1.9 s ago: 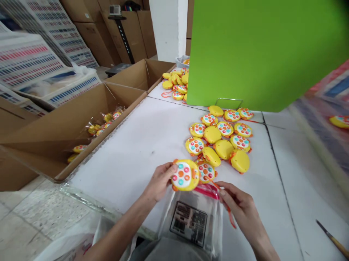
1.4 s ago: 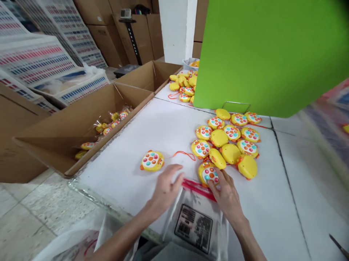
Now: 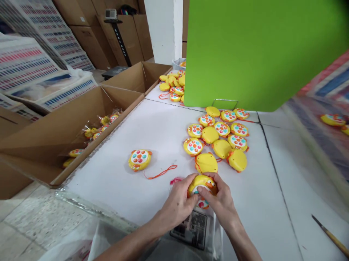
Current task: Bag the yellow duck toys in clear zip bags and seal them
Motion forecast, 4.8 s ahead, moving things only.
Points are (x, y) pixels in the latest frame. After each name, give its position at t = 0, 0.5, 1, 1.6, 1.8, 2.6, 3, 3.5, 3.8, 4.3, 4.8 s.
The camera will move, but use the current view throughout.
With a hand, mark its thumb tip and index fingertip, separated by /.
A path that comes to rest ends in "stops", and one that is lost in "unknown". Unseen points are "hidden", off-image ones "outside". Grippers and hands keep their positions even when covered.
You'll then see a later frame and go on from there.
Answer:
yellow duck toy: (202, 191) (204, 192) (219, 201) (225, 197) (247, 195) (283, 199) stops
yellow duck toy: (206, 163) (206, 163) (206, 163) (206, 163) (206, 163) (217, 174) (215, 181) (219, 177) (209, 182) (205, 186) (242, 192)
left hand: (199, 196)/(203, 176) (206, 199)/(203, 175) (218, 215)/(213, 179) (226, 211)/(219, 178) (210, 183)/(211, 174) (214, 176)/(215, 169) (212, 179)/(213, 170) (212, 184)/(205, 172) (210, 184)/(206, 174) (206, 181)/(205, 176) (210, 184)/(205, 166)
right hand: (200, 186)/(204, 176) (215, 191)/(212, 178) (225, 196)/(219, 188) (231, 195)/(226, 182) (255, 193)/(251, 184) (230, 179)/(225, 168) (223, 188)/(220, 172) (216, 185)/(220, 174) (212, 191)/(212, 179) (214, 190)/(213, 179) (248, 194)/(248, 187)

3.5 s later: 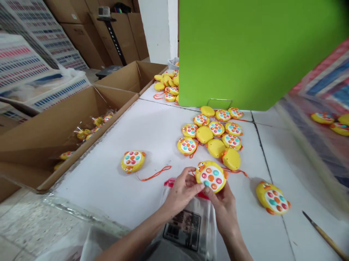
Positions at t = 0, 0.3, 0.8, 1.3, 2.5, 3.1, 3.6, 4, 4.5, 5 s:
yellow duck toy: (210, 177) (200, 182) (196, 187) (234, 192) (255, 217) stops
yellow duck toy: (231, 159) (231, 159) (231, 159) (231, 159) (209, 179) (203, 182) (248, 182) (246, 173) stops
yellow duck toy: (216, 148) (216, 148) (216, 148) (216, 148) (216, 148) (216, 148) (216, 148) (213, 149) (199, 180) (195, 191)
left hand: (204, 184)/(199, 172) (202, 185)/(199, 174) (199, 182)/(198, 177) (202, 185)/(199, 166) (205, 181)/(206, 171) (205, 194)/(201, 173) (198, 186)/(198, 178) (194, 185)/(197, 182) (194, 175)/(197, 171) (196, 188)/(196, 187)
right hand: (208, 186)/(213, 174) (204, 191)/(205, 179) (206, 191)/(206, 179) (241, 193)/(241, 186) (219, 179)/(214, 171) (209, 179)/(207, 170) (249, 177)/(255, 170) (207, 156)/(212, 141) (204, 180)/(201, 172) (201, 189)/(198, 175)

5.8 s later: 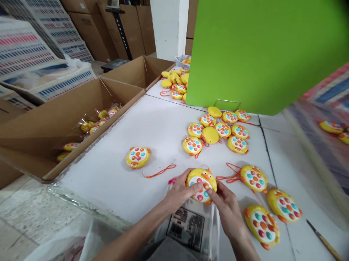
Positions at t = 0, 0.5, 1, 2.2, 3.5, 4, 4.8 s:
yellow duck toy: (201, 185) (203, 189) (230, 188) (241, 194) stops
yellow duck toy: (193, 146) (193, 146) (193, 146) (204, 172) (204, 175) (214, 171) (226, 165)
yellow duck toy: (210, 135) (210, 135) (210, 135) (210, 135) (210, 135) (210, 135) (204, 151)
left hand: (204, 185)/(202, 175) (207, 193)/(204, 177) (198, 167)/(193, 150) (203, 175)/(199, 155) (207, 186)/(203, 162) (201, 180)/(196, 158) (191, 159)/(194, 158)
right hand: (211, 189)/(207, 181) (208, 187)/(206, 180) (234, 186)/(236, 176) (213, 176)/(211, 171) (210, 174)/(207, 170) (217, 168)/(219, 161) (211, 150)/(208, 147)

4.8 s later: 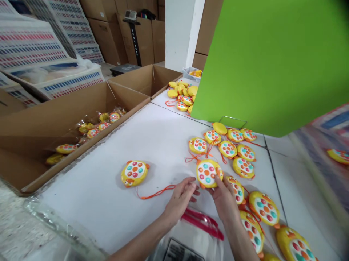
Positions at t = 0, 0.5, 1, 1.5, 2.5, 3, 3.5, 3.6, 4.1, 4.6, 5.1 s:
yellow duck toy: (209, 174) (196, 202) (197, 202) (198, 201) (186, 184) stops
yellow duck toy: (198, 146) (198, 146) (198, 146) (198, 146) (195, 145) (196, 194) (203, 253) (203, 252) outside outside (186, 260)
left hand: (195, 183)/(197, 180) (198, 198)/(195, 191) (198, 200)/(196, 189) (200, 209)/(196, 183) (181, 178)/(184, 175) (179, 182)/(193, 178) (185, 239)/(200, 221) (186, 244)/(193, 219) outside/(199, 251) outside/(193, 254) (175, 246)/(175, 220)
right hand: (218, 175)/(213, 169) (204, 198)/(201, 187) (207, 204)/(205, 191) (204, 201)/(205, 187) (190, 152)/(195, 138) (201, 216)/(211, 178) outside/(229, 229) outside/(228, 230) outside/(224, 254) outside/(215, 245) outside/(189, 241)

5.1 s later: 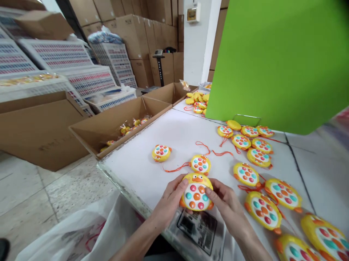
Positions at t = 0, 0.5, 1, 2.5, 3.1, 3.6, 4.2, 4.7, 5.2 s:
yellow duck toy: (197, 192) (191, 179) (192, 174) (190, 140) stops
yellow duck toy: (259, 158) (259, 158) (259, 158) (216, 168) (207, 163) (208, 170) (202, 164) stops
yellow duck toy: (241, 142) (241, 142) (241, 142) (241, 142) (241, 142) (241, 142) (237, 139) (226, 145) (210, 157)
left hand: (189, 181)/(190, 176) (197, 175)/(191, 169) (198, 169)/(193, 159) (220, 167)/(217, 156) (207, 157)/(205, 154) (211, 172)/(206, 162) (194, 153)/(195, 154) (205, 154)/(207, 155) (207, 157)/(202, 148)
right hand: (206, 187)/(199, 181) (203, 174)/(197, 167) (214, 166)/(207, 160) (224, 166)/(218, 154) (225, 161)/(220, 151) (218, 165)/(214, 154) (240, 143)/(239, 140) (233, 147)/(229, 146) (218, 157)/(216, 149)

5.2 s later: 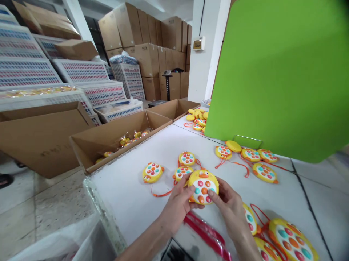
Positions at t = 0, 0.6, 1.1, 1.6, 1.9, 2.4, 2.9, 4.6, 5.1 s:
yellow duck toy: (203, 187) (198, 192) (188, 174) (187, 171) (191, 173) stops
yellow duck toy: (224, 152) (224, 152) (224, 152) (220, 154) (218, 165) (195, 202) (198, 202) (194, 173) (194, 173)
yellow duck toy: (234, 146) (234, 146) (234, 146) (234, 146) (234, 146) (234, 146) (234, 146) (219, 168) (225, 238)
left hand: (198, 187)/(195, 174) (198, 197)/(190, 175) (182, 178)/(178, 170) (181, 180)/(181, 174) (188, 185)/(190, 184) (189, 185)/(193, 185) (195, 202)/(196, 183) (194, 175)/(197, 175) (224, 229)/(223, 210)
right hand: (210, 189)/(210, 177) (206, 193)/(202, 181) (218, 161)/(221, 156) (224, 159)/(221, 151) (225, 170)/(219, 162) (210, 201)/(199, 197) (204, 198)/(204, 181) (224, 172)/(222, 162) outside

